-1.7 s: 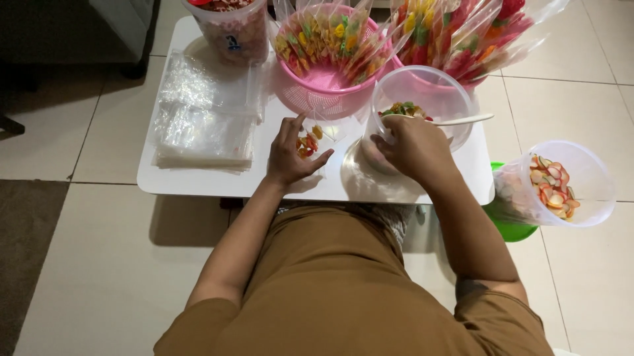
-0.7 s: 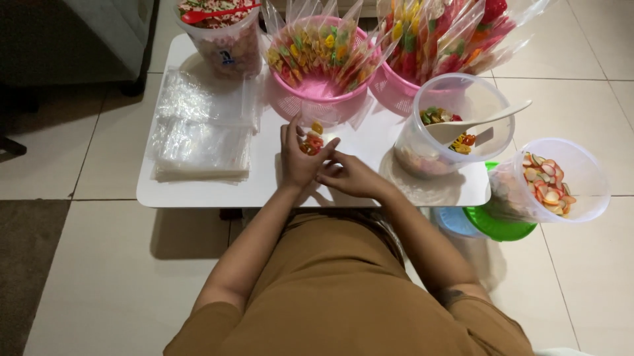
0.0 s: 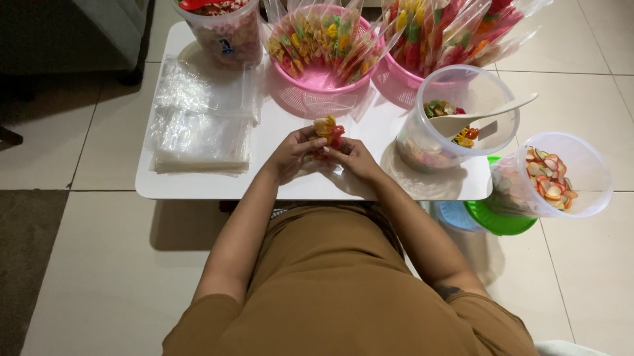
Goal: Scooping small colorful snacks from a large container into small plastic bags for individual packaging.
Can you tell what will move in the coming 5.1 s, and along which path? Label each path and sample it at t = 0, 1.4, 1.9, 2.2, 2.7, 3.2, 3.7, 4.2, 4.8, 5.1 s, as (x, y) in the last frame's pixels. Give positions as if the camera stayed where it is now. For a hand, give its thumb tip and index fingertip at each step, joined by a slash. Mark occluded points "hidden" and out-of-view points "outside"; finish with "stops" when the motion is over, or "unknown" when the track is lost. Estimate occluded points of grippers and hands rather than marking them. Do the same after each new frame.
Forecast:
small plastic bag filled with colorful snacks: (326, 139) (322, 149) (322, 151) (322, 158) (323, 163) (323, 165) (323, 170) (320, 176) stops
left hand: (331, 143)/(334, 129) (326, 131)/(327, 131) (325, 133)/(325, 133) (323, 131)/(324, 133) (326, 134)/(329, 134) (321, 127)/(324, 129) (325, 131)/(326, 139) (327, 135)/(324, 143) stops
right hand: (318, 151)/(318, 149) (318, 141)/(325, 155) (319, 137)/(326, 154) (319, 143)/(330, 159) (316, 146)/(328, 159) (322, 138)/(325, 147) (332, 132)/(334, 139) (328, 138)/(331, 144) stops

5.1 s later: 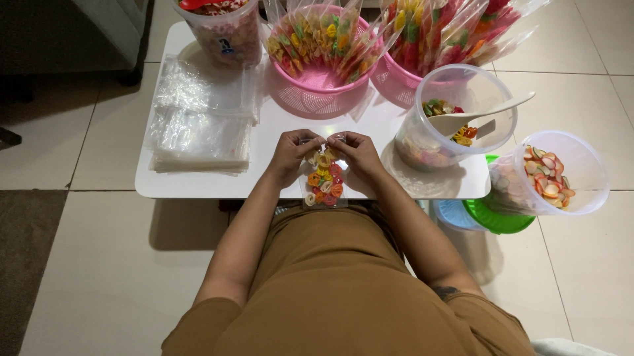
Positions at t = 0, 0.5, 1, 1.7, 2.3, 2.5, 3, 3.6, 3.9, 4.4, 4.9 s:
small plastic bag filled with colorful snacks: (323, 176) (322, 175) (323, 170) (324, 169) (314, 145) (316, 143) (317, 139) (319, 98) (338, 28) (308, 55) (298, 52)
left hand: (328, 139)/(326, 141) (328, 139)/(326, 138) (324, 128)/(325, 139) (318, 123)/(324, 140) (296, 115)/(298, 114) (302, 114)/(303, 108) (317, 131)/(311, 114) (284, 111)/(305, 115) (282, 113)/(309, 114) stops
right hand: (325, 140)/(327, 142) (327, 137)/(328, 141) (330, 134)/(331, 138) (336, 129)/(332, 136) (321, 148)/(320, 143) (320, 150)/(319, 146) (323, 148)/(324, 135) (326, 115)/(332, 97) (331, 42)/(337, 43) (298, 81)/(305, 70) (285, 80)/(283, 68)

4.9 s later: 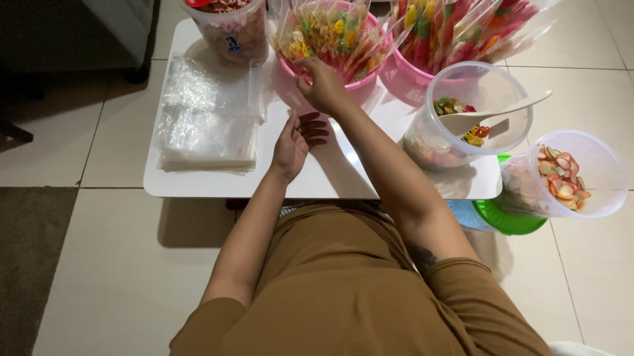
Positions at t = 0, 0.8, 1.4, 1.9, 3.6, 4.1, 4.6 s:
left hand: (292, 111)/(319, 115) (297, 111)/(320, 115) (314, 123)/(323, 122) (304, 195)/(306, 199) unknown
right hand: (294, 78)/(292, 66) (295, 88)/(299, 77) (332, 133)/(327, 122) (378, 205)/(378, 216) unknown

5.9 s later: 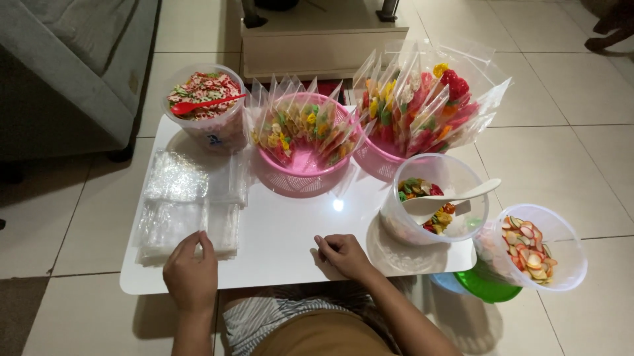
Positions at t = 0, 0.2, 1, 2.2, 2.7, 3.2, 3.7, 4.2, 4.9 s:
small empty clear plastic bag: (193, 229) (188, 229) (312, 232) (300, 232) (305, 234) (308, 223) (302, 220) (284, 228) (284, 220)
left hand: (202, 237)/(201, 232) (191, 244)/(185, 238) (324, 254)/(327, 251) (291, 225)/(272, 207) (283, 223)/(267, 208) (288, 225)/(285, 229) (331, 237)/(323, 239) (312, 240)/(310, 239) (319, 231)/(312, 198)
right hand: (315, 239)/(322, 262) (316, 239)/(322, 261) (320, 241)/(323, 244) (331, 229)/(328, 224) (336, 224)/(333, 217) (321, 233)/(331, 218) (312, 252)/(316, 229) (319, 236)/(312, 229) (320, 230)/(315, 222)

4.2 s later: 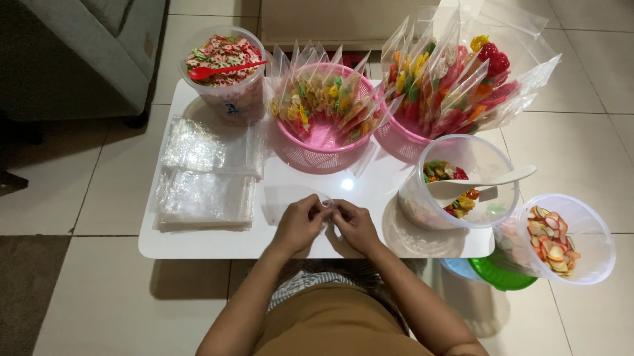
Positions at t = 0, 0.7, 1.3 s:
left hand: (327, 216)/(325, 215) (335, 207)/(330, 173) (339, 221)/(336, 179)
right hand: (334, 213)/(327, 205) (336, 206)/(331, 198) (347, 197)/(339, 199)

